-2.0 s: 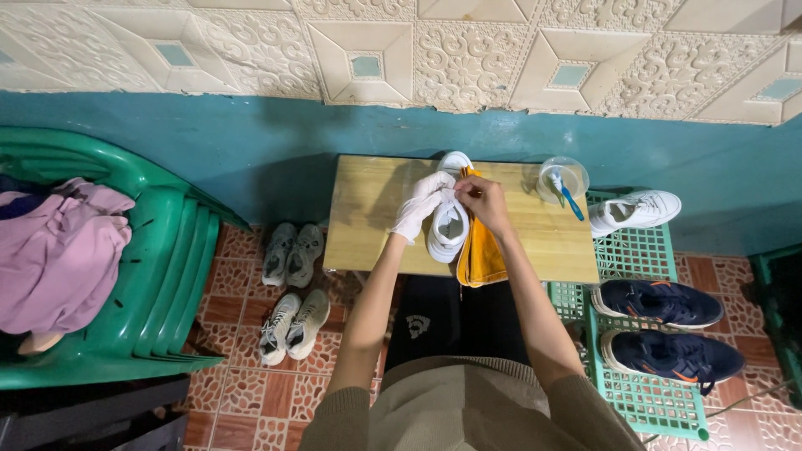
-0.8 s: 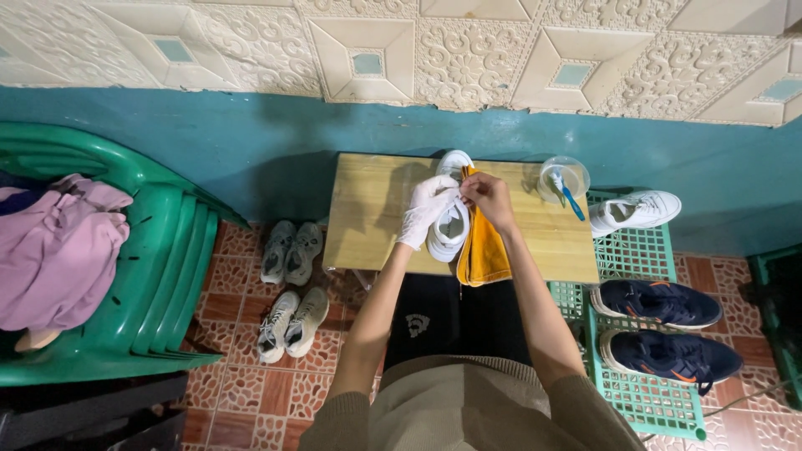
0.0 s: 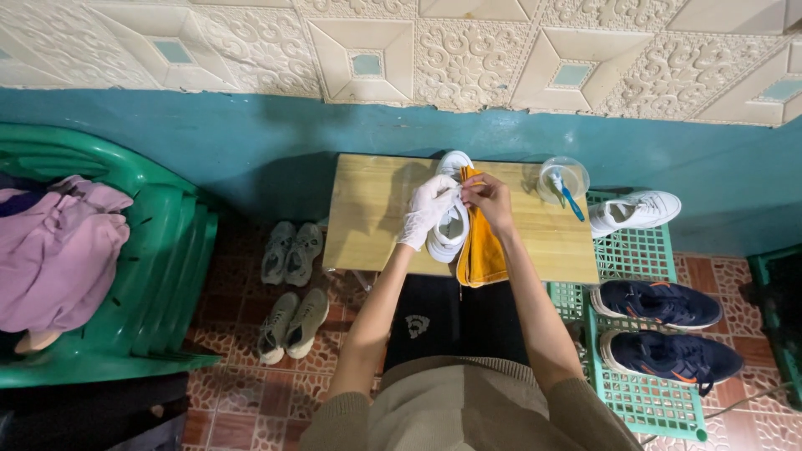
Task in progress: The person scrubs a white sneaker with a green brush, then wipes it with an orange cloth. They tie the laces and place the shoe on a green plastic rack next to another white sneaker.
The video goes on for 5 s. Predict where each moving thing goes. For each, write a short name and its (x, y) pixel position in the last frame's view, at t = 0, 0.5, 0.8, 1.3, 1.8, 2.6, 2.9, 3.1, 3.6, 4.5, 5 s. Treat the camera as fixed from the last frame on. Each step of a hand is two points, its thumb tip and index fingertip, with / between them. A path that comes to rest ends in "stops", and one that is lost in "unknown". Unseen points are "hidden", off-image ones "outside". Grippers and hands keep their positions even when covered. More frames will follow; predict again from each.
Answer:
left hand: (458, 192)/(459, 186) (454, 190)/(456, 186) (459, 186)/(461, 183) (455, 186)/(454, 186) (452, 185)/(457, 186) (459, 192)/(457, 189) (455, 190)/(453, 187) (457, 188)/(453, 184) (439, 186)/(447, 185) (457, 201)/(455, 198) (448, 201)/(447, 196)

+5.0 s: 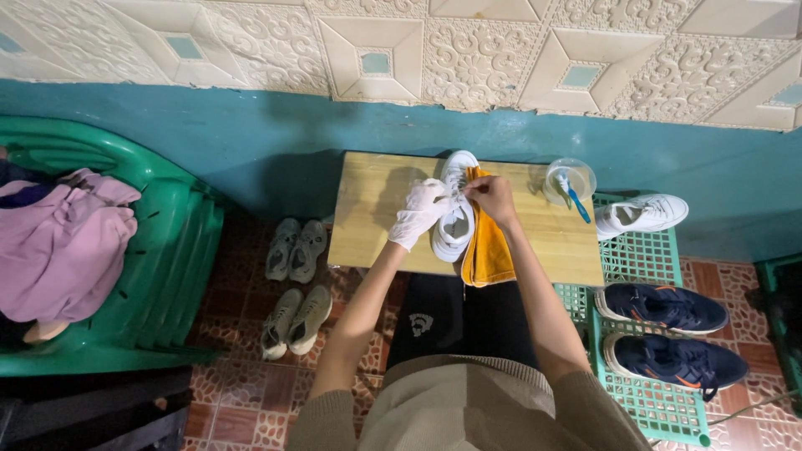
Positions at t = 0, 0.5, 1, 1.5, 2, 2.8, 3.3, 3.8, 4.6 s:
white sneaker: (456, 209) (455, 213) (455, 213) (456, 211) (459, 204) (458, 207) (462, 215) (471, 215) (481, 171)
orange cloth: (486, 247) (486, 247) (486, 247) (486, 247) (486, 245) (504, 226) (506, 214) (513, 208) (480, 251)
left hand: (453, 198)/(452, 193) (458, 190)/(460, 181) (456, 195)/(460, 187) (455, 194)/(458, 186) (455, 217)/(438, 194) (446, 188)/(441, 188) (437, 199)/(433, 194) (431, 203)/(427, 201) (449, 173)/(452, 174)
right hand: (462, 193)/(462, 186) (458, 206)/(460, 201) (465, 205)/(461, 202) (468, 189)/(472, 181) (490, 198)/(493, 185) (476, 194)/(477, 172) (496, 161)/(496, 149) (532, 151)/(516, 147) (511, 179)/(489, 183)

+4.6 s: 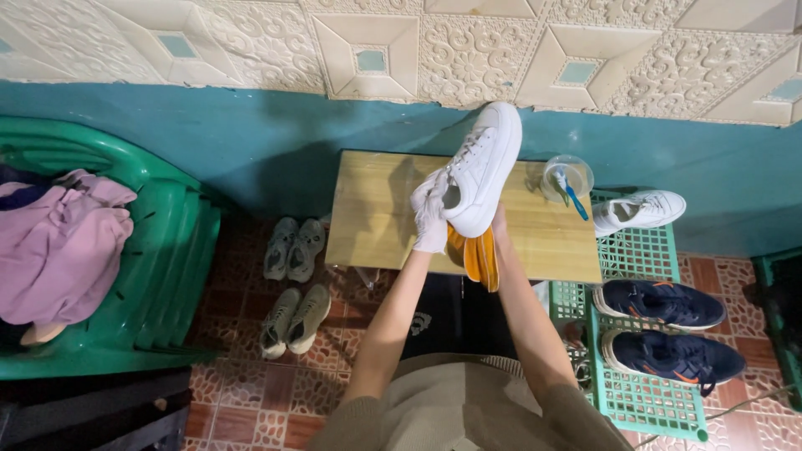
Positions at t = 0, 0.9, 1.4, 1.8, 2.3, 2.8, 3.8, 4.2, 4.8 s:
white sneaker: (480, 169) (467, 168) (466, 178) (455, 180) (454, 183) (444, 184) (442, 182) (437, 185) (439, 191)
orange cloth: (479, 251) (504, 253) (494, 231) (470, 204) (474, 196) (469, 187) (471, 198) (466, 195) (484, 197)
left hand: (447, 171)/(450, 172) (441, 190)/(438, 179) (449, 203)/(445, 182) (440, 199)/(433, 185) (443, 210)/(440, 184) (451, 213)/(448, 194) (457, 199)/(457, 194) (459, 200)/(458, 193) (422, 198)/(421, 192)
right hand: (510, 178)/(488, 181) (482, 221)/(475, 207) (489, 191)/(497, 171) (474, 170)/(483, 144) (471, 163)/(476, 138) (464, 178)/(452, 160) (465, 175)/(452, 178) (461, 183)/(445, 177) (477, 165)/(472, 144)

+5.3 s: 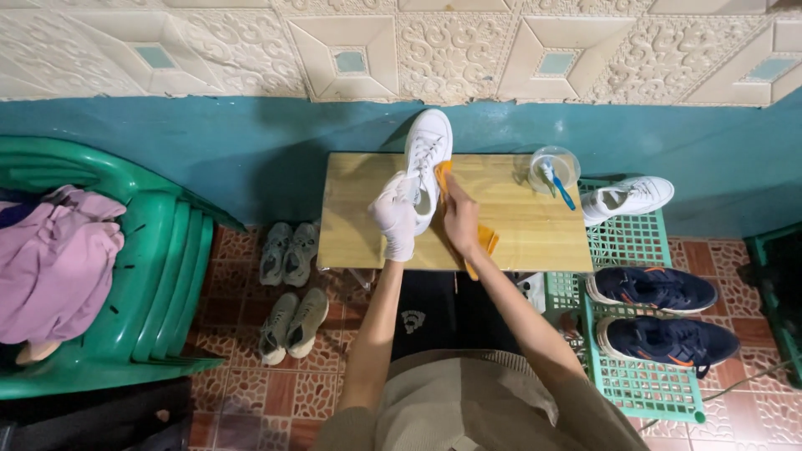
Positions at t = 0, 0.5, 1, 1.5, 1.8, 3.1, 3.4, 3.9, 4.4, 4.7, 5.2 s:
white sneaker: (425, 165) (422, 162) (465, 143) (628, 115) (623, 155) (638, 242) stops
orange cloth: (464, 223) (476, 218) (467, 208) (467, 208) (467, 208) (467, 208) (473, 229) (495, 228) (419, 217) (368, 214) (362, 208)
left hand: (406, 181)/(405, 174) (404, 178)/(401, 171) (447, 190)/(440, 172) (604, 145)/(610, 139) (601, 177)/(609, 169) (498, 210)/(496, 198) (471, 211)/(437, 180) (499, 213)/(506, 186) (427, 190)/(427, 164) (386, 192)/(367, 167) (391, 196)/(383, 167)
right hand: (447, 195)/(442, 171) (482, 181)/(478, 160) (455, 196)/(474, 162) (602, 171)/(631, 139) (611, 197)/(622, 172) (612, 220)/(588, 213) (500, 225)/(491, 208) (495, 236)/(508, 216) (424, 214)/(434, 190) (385, 214)/(385, 190) (385, 233)/(384, 213)

